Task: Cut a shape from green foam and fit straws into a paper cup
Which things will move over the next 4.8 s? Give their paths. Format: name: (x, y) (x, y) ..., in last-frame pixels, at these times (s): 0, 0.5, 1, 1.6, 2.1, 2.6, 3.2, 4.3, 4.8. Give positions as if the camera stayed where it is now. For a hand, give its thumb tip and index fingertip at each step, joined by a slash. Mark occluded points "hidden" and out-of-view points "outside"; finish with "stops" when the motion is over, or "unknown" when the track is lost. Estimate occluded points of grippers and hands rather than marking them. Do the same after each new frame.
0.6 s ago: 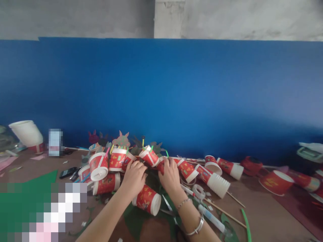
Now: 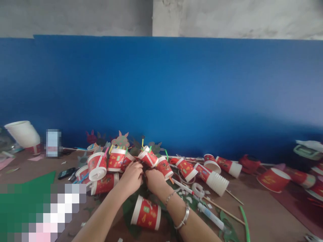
bunch of yellow, pink and orange straws: hidden (148, 177) (158, 181) (158, 174) (158, 176) (157, 177) (143, 183) (151, 188) (148, 181)
red paper cup: (187, 169) (187, 169) (187, 169) (187, 174) (178, 181) stops
left hand: (140, 174)/(145, 177) (138, 175)/(142, 175) (152, 180)/(159, 180) (156, 176)/(156, 182) (155, 178)/(154, 185) (155, 178)/(155, 185) (151, 168)/(155, 170) (159, 173)/(159, 174) (153, 170)/(154, 169)
right hand: (148, 177)/(147, 178) (157, 182)/(155, 182) (163, 180)/(164, 186) (171, 175)/(168, 172) (188, 160)/(184, 161) (189, 163)/(186, 164) (174, 164)/(176, 160) (156, 178)/(157, 180) (153, 187)/(150, 188)

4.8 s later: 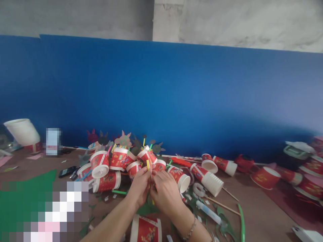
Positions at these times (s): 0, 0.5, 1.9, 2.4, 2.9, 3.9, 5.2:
red paper cup: (146, 230) (146, 230) (146, 230) (146, 230) (146, 230) (139, 201) (147, 204)
bunch of yellow, pink and orange straws: (150, 178) (149, 184) (157, 174) (156, 177) (153, 173) (147, 164) (152, 169)
left hand: (155, 167)/(155, 167) (158, 172)/(159, 172) (159, 176)/(158, 183) (157, 178)/(156, 186) (155, 175)/(154, 182) (148, 166)/(149, 172) (155, 171)/(155, 179)

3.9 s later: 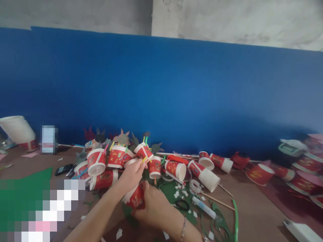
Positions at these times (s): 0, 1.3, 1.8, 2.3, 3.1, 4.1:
red paper cup: (135, 198) (144, 201) stops
bunch of yellow, pink and orange straws: (144, 161) (149, 166) (143, 178) (144, 168) (147, 169) (151, 172)
clear tape roll: (195, 187) hidden (184, 159) (162, 169) (157, 175) (158, 177)
left hand: (144, 163)/(146, 170) (152, 168)/(152, 176) (156, 166)/(154, 174) (156, 165)/(154, 165) (161, 178)/(157, 173) (164, 183)/(158, 178)

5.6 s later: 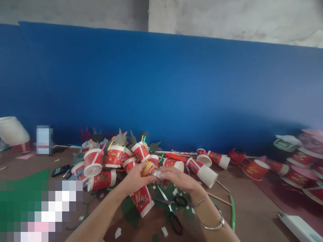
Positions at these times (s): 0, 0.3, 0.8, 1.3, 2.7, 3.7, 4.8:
left hand: (159, 179)/(156, 173) (159, 179)/(157, 174) (159, 178)/(153, 176) (158, 175)/(154, 174) (158, 176)/(154, 173) (157, 178)/(147, 177) (158, 181)/(150, 179)
right hand: (161, 176)/(159, 183) (158, 175)/(160, 182) (163, 176)/(161, 183) (160, 176)/(161, 182) (163, 178)/(160, 182) (161, 184)/(157, 185) (163, 184)/(160, 187)

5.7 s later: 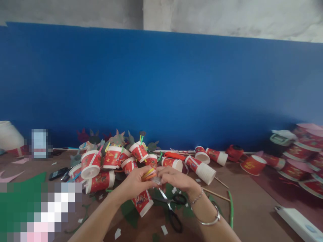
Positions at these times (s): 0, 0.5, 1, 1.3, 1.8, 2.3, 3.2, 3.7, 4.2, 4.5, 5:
bunch of yellow, pink and orange straws: (149, 174) (148, 172) (148, 173) (147, 171) (147, 172) (139, 165) stops
clear tape roll: (156, 181) (155, 178) (156, 179) (155, 177) (156, 177) (153, 170) (154, 166) (155, 166) (155, 166) (154, 167) (158, 167)
left hand: (158, 184)/(151, 180) (157, 181)/(150, 178) (157, 182)/(151, 180) (156, 180)/(148, 178) (156, 180)/(148, 178) (150, 168)/(147, 163) (150, 165)/(147, 172) (149, 167)/(148, 166) (150, 166)/(148, 170) (150, 165)/(148, 172) (150, 163)/(148, 170)
right hand: (161, 182)/(161, 187) (160, 179)/(158, 185) (161, 180)/(160, 186) (161, 178)/(159, 182) (157, 181)/(157, 184) (153, 178)/(155, 179) (152, 174)/(153, 173) (153, 172)/(155, 174) (153, 174)/(154, 173) (150, 176)/(152, 175) (154, 171)/(160, 171)

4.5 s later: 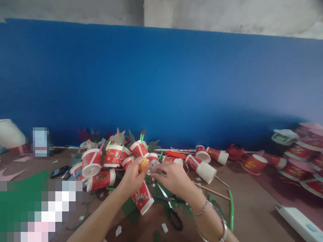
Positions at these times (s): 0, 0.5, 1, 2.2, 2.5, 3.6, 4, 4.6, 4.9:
bunch of yellow, pink and orange straws: (143, 165) (141, 163) (138, 163) (136, 164) (135, 166) (139, 165) (138, 167) (151, 189) (152, 191)
clear tape roll: (154, 166) (159, 166) (161, 169) (157, 168) (158, 165) (164, 171) (166, 171) hidden hidden
left hand: (150, 164)/(148, 171) (150, 161)/(149, 168) (148, 161)/(145, 165) (148, 161)/(146, 163) (148, 161)/(146, 164) (149, 166)/(147, 171) (151, 165)/(151, 169) (164, 177)/(164, 184) (164, 178)/(166, 185)
right hand: (151, 175)/(153, 174) (155, 170)/(160, 170) (155, 169)/(155, 173) (159, 173)/(152, 157) (159, 170)/(155, 156) (159, 172)/(154, 168) (162, 169)/(163, 177) (159, 159)/(158, 162) (156, 161)/(156, 165)

